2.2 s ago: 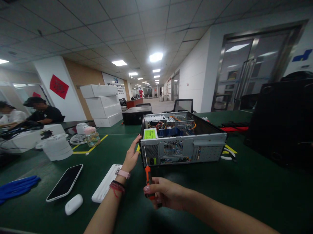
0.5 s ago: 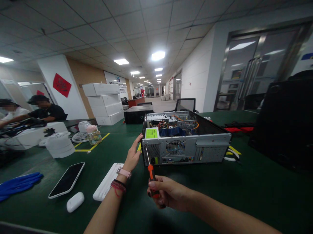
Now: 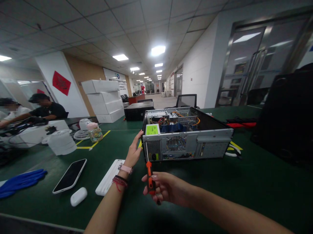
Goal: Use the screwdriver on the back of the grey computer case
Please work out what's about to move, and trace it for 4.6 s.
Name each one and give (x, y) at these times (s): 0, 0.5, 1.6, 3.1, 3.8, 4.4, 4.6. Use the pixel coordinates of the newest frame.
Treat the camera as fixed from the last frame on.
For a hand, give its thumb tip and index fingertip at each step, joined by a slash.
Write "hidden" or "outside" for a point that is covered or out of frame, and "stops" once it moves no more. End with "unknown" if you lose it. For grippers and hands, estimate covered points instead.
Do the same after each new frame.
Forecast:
right hand: (152, 177)/(144, 181) (150, 182)/(149, 180) (153, 178)/(151, 180) (158, 182)/(147, 179) (153, 182)/(152, 179) (152, 183)/(154, 183) (152, 184)/(154, 182)

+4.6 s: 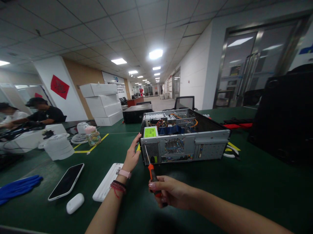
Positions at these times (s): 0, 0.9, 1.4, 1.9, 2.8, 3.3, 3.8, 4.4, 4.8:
left hand: (139, 152)/(141, 135) (139, 151)/(140, 135) (138, 152)/(140, 136) (137, 151)/(140, 136) (138, 144)/(142, 136) stops
right hand: (150, 187)/(153, 186) (158, 186)/(145, 183) (155, 189)/(146, 181) (153, 189)/(148, 181) (153, 182)/(148, 179) (153, 186)/(151, 179) (156, 183)/(151, 177) (155, 184)/(148, 179) (152, 190)/(151, 184)

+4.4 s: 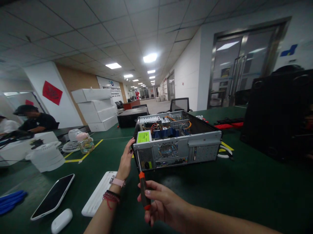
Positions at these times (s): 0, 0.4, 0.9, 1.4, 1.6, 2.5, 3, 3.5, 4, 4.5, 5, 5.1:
orange and black screwdriver: (143, 182) (145, 183) (144, 183) (143, 184) (143, 183) (143, 183) (141, 184) (144, 182) (143, 183) (154, 183) stops
right hand: (146, 193)/(140, 187) (143, 200)/(143, 192) (143, 202)/(145, 193) (144, 198)/(147, 193) (144, 195)/(146, 193) (142, 202)/(145, 194) (145, 201)/(138, 195) (142, 198)/(145, 192) (142, 198)/(143, 194) (151, 202)/(149, 195) (153, 200)/(150, 194) (153, 199)/(150, 193)

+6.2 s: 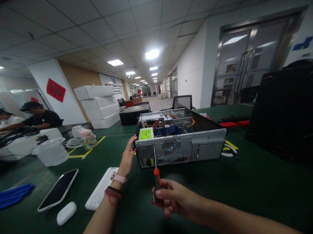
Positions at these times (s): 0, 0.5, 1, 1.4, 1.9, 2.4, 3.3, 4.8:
right hand: (157, 195)/(155, 189) (156, 191)/(154, 187) (158, 195)/(150, 190) (157, 194)/(156, 189) (156, 191)/(154, 192) (164, 198)/(150, 192) (157, 196)/(152, 190) (156, 184)/(161, 199)

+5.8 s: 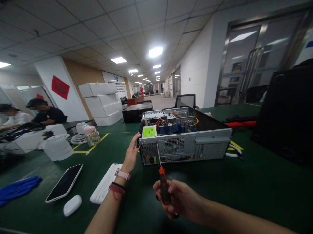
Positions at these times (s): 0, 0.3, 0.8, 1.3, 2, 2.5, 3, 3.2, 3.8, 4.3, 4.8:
right hand: (169, 191)/(156, 188) (166, 194)/(152, 185) (162, 188)/(155, 182) (159, 190)/(160, 187) (159, 186)/(157, 187) (162, 188)/(161, 183) (162, 189)/(161, 185) (162, 186)/(162, 185) (160, 187)/(162, 187) (161, 186)/(161, 187) (160, 186)/(158, 187)

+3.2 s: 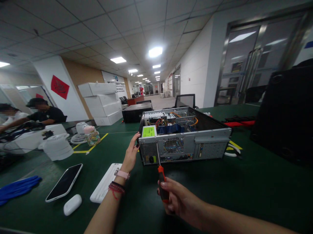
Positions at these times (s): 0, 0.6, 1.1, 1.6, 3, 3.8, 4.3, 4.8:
orange and black screwdriver: (162, 175) (161, 176) (161, 176) (160, 176) (150, 192) (151, 190) (151, 189) (153, 188)
right hand: (161, 185)/(162, 184) (159, 186)/(161, 186) (160, 185)/(161, 186) (160, 185)/(158, 187) (151, 204)/(151, 205) (150, 198)/(151, 201) (149, 198)/(152, 198) (150, 196)/(152, 198)

